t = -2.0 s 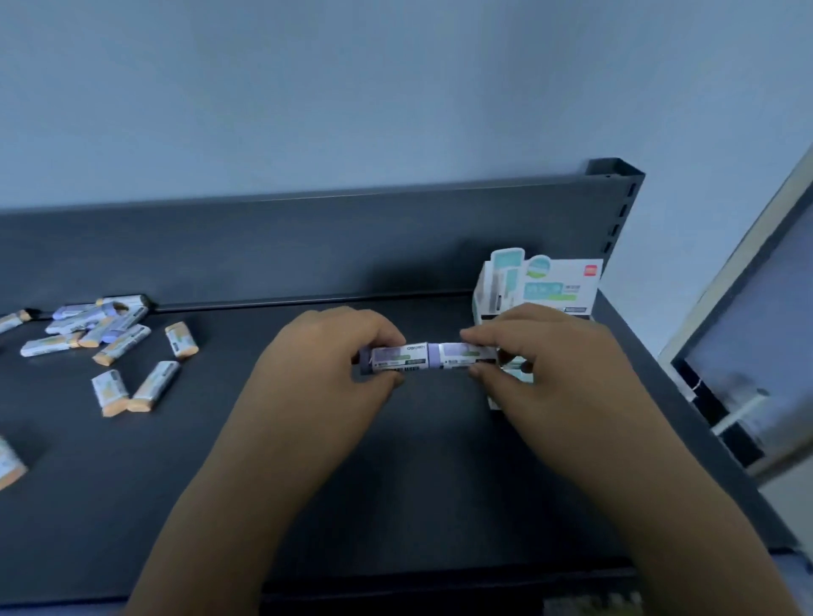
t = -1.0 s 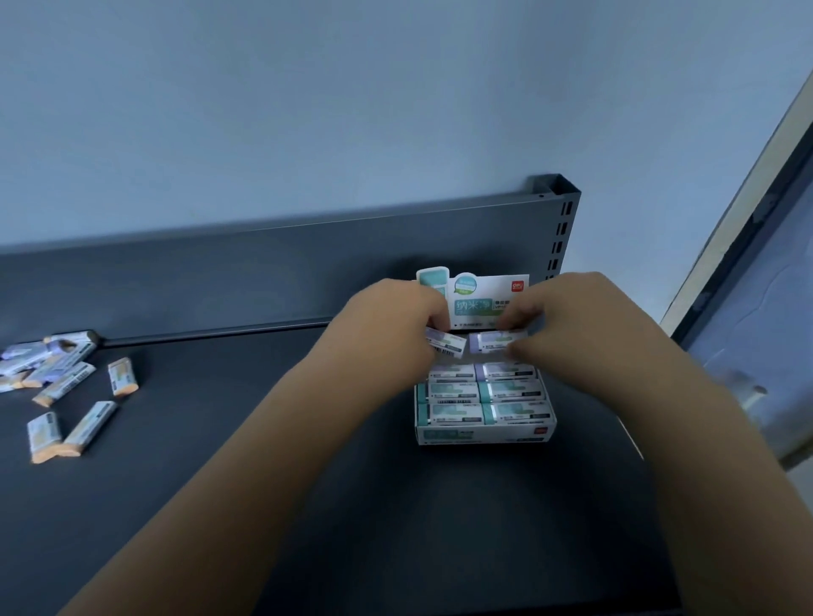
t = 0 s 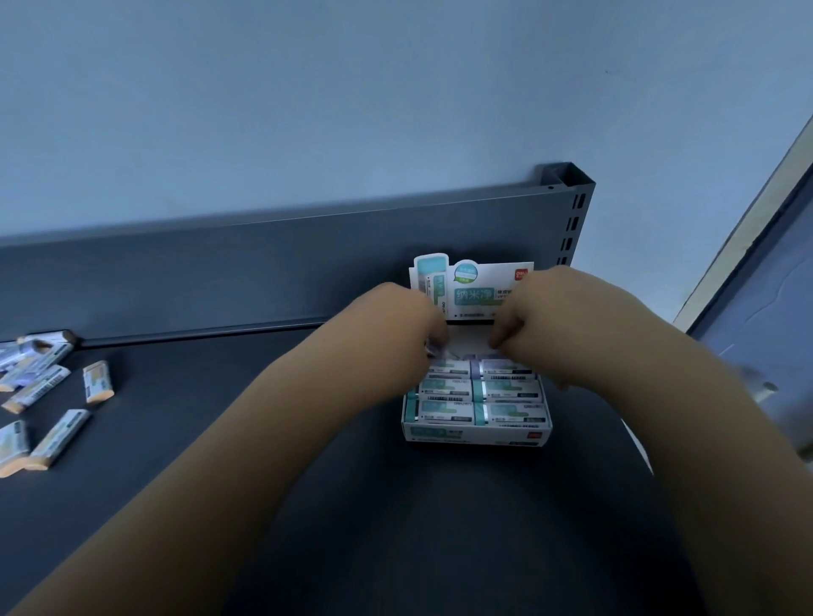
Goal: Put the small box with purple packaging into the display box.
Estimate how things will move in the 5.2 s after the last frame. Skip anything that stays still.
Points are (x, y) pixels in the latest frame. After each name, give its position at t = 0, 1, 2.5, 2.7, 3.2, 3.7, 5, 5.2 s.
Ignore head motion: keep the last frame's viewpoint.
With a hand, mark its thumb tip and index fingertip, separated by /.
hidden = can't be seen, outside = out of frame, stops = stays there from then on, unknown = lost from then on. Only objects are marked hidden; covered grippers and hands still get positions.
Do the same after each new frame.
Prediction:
small purple-wrapped eraser box: (38, 366) (38, 366) (38, 366) (38, 366) (38, 366) (38, 366) (60, 385) (40, 385)
left hand: (417, 341)/(450, 336) (479, 391)/(430, 380) (212, 453)/(224, 360) (168, 453)/(192, 365) outside/(74, 379) outside outside outside
right hand: (510, 338)/(486, 347) (514, 338)/(487, 351) (247, 416)/(287, 345) (171, 420)/(216, 341) (20, 428)/(78, 364) outside (44, 387)/(57, 386) (43, 387)/(2, 397)

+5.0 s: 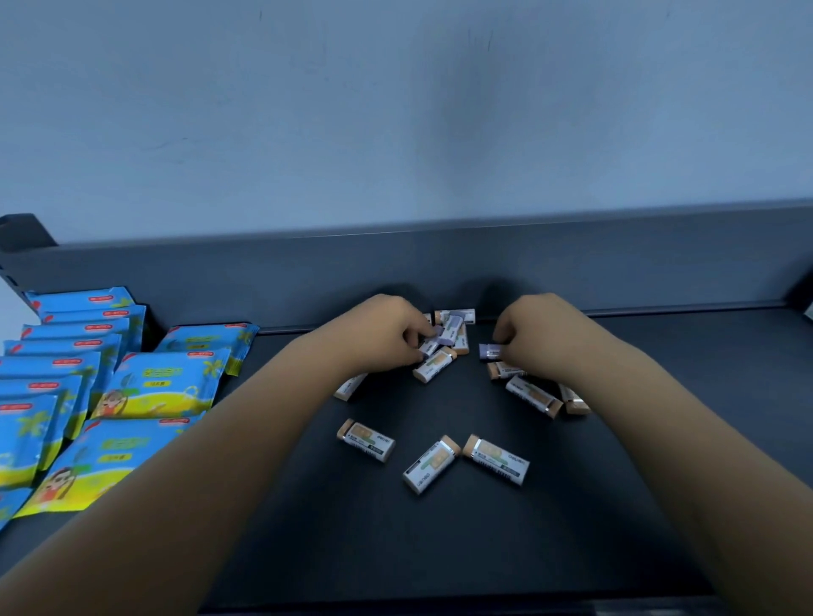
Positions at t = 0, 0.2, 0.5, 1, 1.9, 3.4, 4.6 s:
small purple-wrapped eraser box: (432, 344) (438, 352) (438, 357) (448, 334) (738, 351) outside outside
small purple-wrapped eraser box: (493, 352) (493, 349) (496, 350) (533, 336) (812, 364) outside outside
left hand: (411, 350)/(437, 336) (401, 348)/(443, 342) (415, 356)/(454, 350) (428, 340)/(440, 335) (723, 356)/(732, 356) outside outside
right hand: (513, 350)/(507, 351) (509, 349)/(496, 355) (509, 354)/(497, 351) (541, 342)/(537, 345) outside/(810, 363) outside outside

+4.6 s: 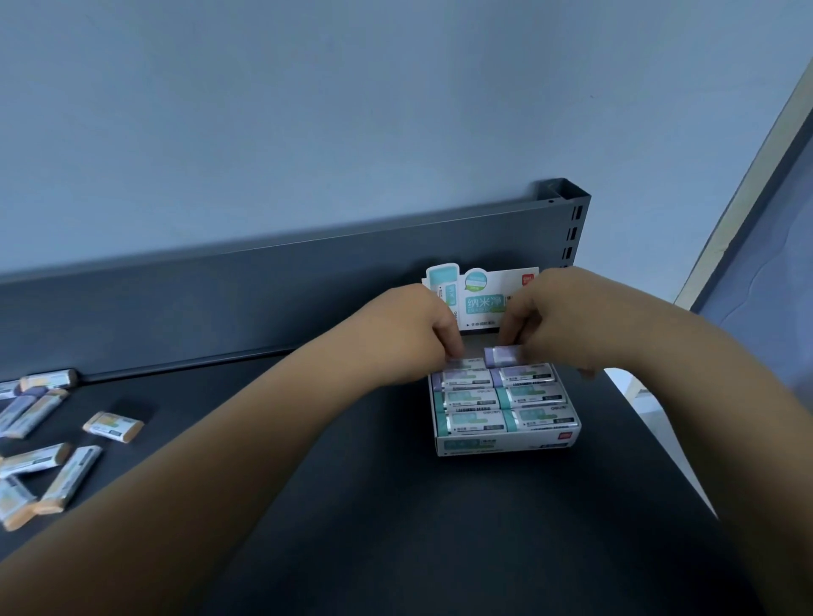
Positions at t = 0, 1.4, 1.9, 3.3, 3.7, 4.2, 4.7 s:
left hand: (436, 351)/(466, 353) (454, 356)/(442, 376) (472, 348)/(430, 382) (280, 394)/(277, 393) (125, 483)/(167, 437) (73, 503)/(110, 467) outside
right hand: (524, 346)/(504, 351) (507, 335)/(523, 371) (514, 334)/(534, 375) (318, 382)/(337, 404) (152, 467)/(197, 392) (79, 507)/(125, 426) outside

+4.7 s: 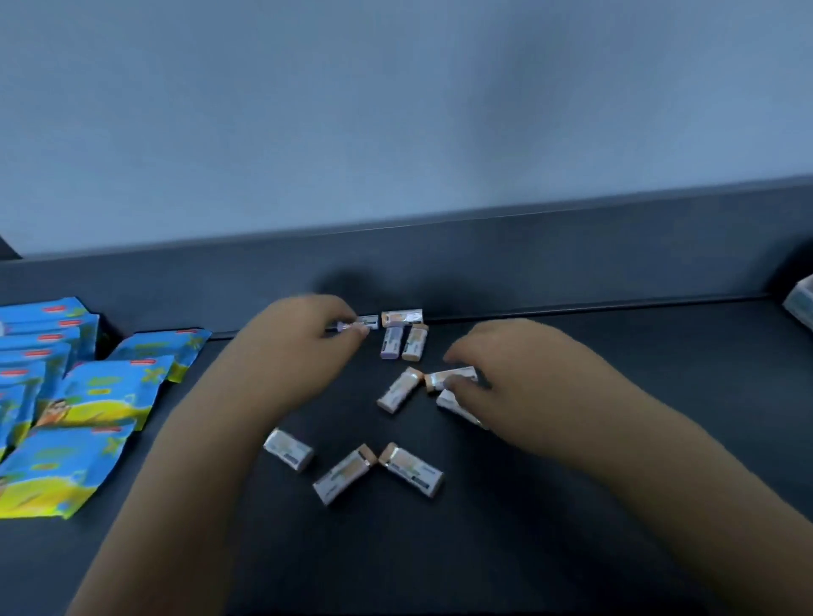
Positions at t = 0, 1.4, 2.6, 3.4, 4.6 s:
small purple-wrapped eraser box: (358, 323) (407, 334) outside outside outside
small purple-wrapped eraser box: (393, 340) (475, 338) outside outside outside
left hand: (361, 324)/(360, 326) (395, 340)/(401, 338) outside outside outside
right hand: (448, 368)/(458, 370) (484, 351)/(488, 349) outside outside outside

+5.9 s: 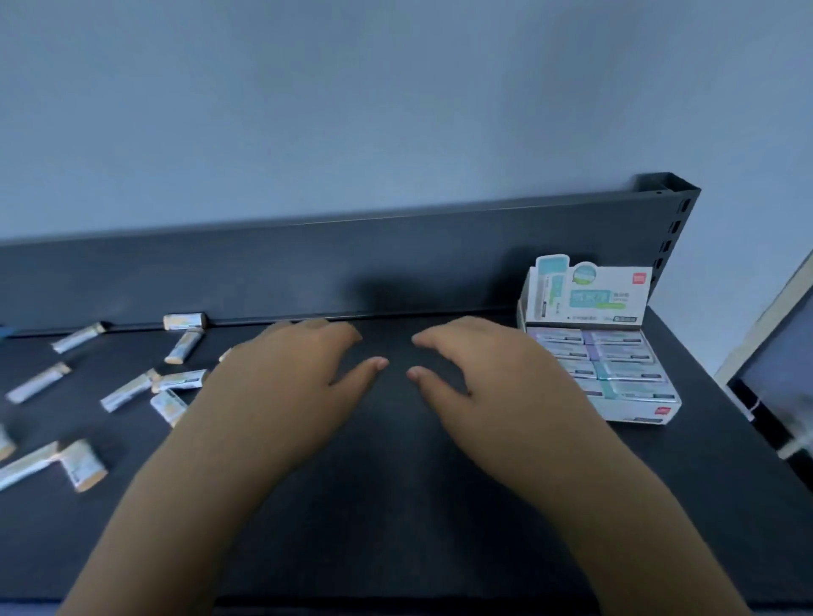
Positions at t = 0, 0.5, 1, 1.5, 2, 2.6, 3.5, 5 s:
small orange-wrapped eraser box: (38, 382) (38, 382) (38, 382) (38, 382) (33, 373) (41, 377) (373, 404) (509, 281)
small orange-wrapped eraser box: (130, 390) (130, 390) (130, 390) (130, 390) (126, 397) (138, 393) (419, 391) (656, 293)
left hand: (385, 354)/(363, 339) (302, 415)/(303, 391) (226, 444)/(231, 421) outside/(5, 392) (34, 380)/outside (11, 386)/(18, 378) (371, 396)/(371, 367) (539, 293)/(537, 296)
right hand: (412, 360)/(412, 331) (302, 428)/(323, 367) (227, 463)/(247, 406) (46, 419)/(58, 408) (92, 394)/(111, 393) (113, 398)/(110, 387) (400, 409)/(393, 388) (622, 312)/(647, 312)

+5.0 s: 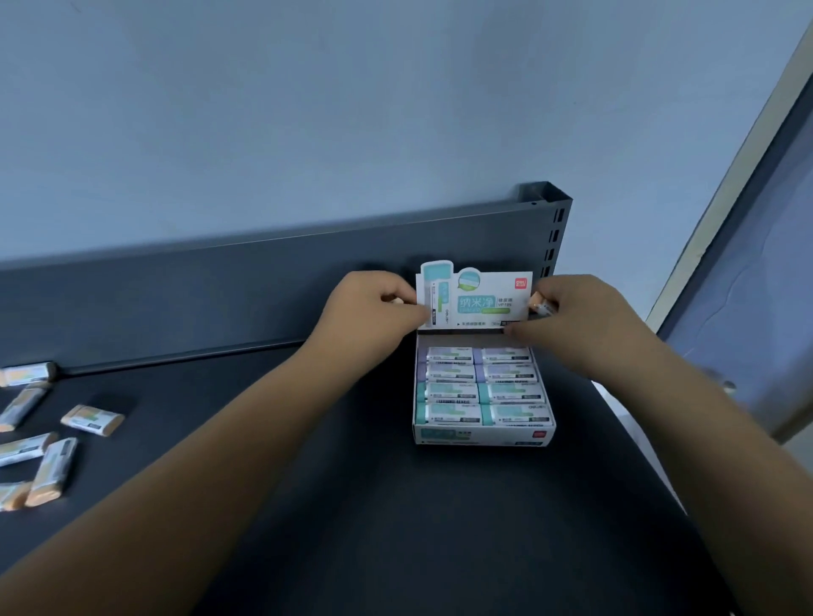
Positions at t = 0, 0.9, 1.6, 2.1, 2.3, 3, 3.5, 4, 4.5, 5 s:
small orange-wrapped eraser box: (399, 301) hidden hidden hidden hidden hidden (382, 294) (425, 306) (450, 325) (446, 336)
small orange-wrapped eraser box: (542, 304) (539, 271) (459, 324) (445, 341) (442, 341) hidden hidden hidden hidden hidden
left hand: (426, 313)/(422, 316) (427, 312)/(417, 297) (421, 312)/(418, 306) (420, 311)/(418, 304) (424, 309)/(415, 306) (428, 313)/(420, 306) (389, 278)/(409, 286) (422, 286)/(426, 279) (427, 301)/(407, 281) (422, 323)/(414, 303)
right hand: (508, 327)/(532, 325) (533, 274)/(528, 275) (459, 331)/(460, 331) (450, 312)/(459, 333) (452, 324)/(459, 350) (437, 312)/(450, 345) (445, 296)/(447, 321) (444, 312)/(427, 279) (462, 325)/(454, 309) (465, 329)/(451, 325)

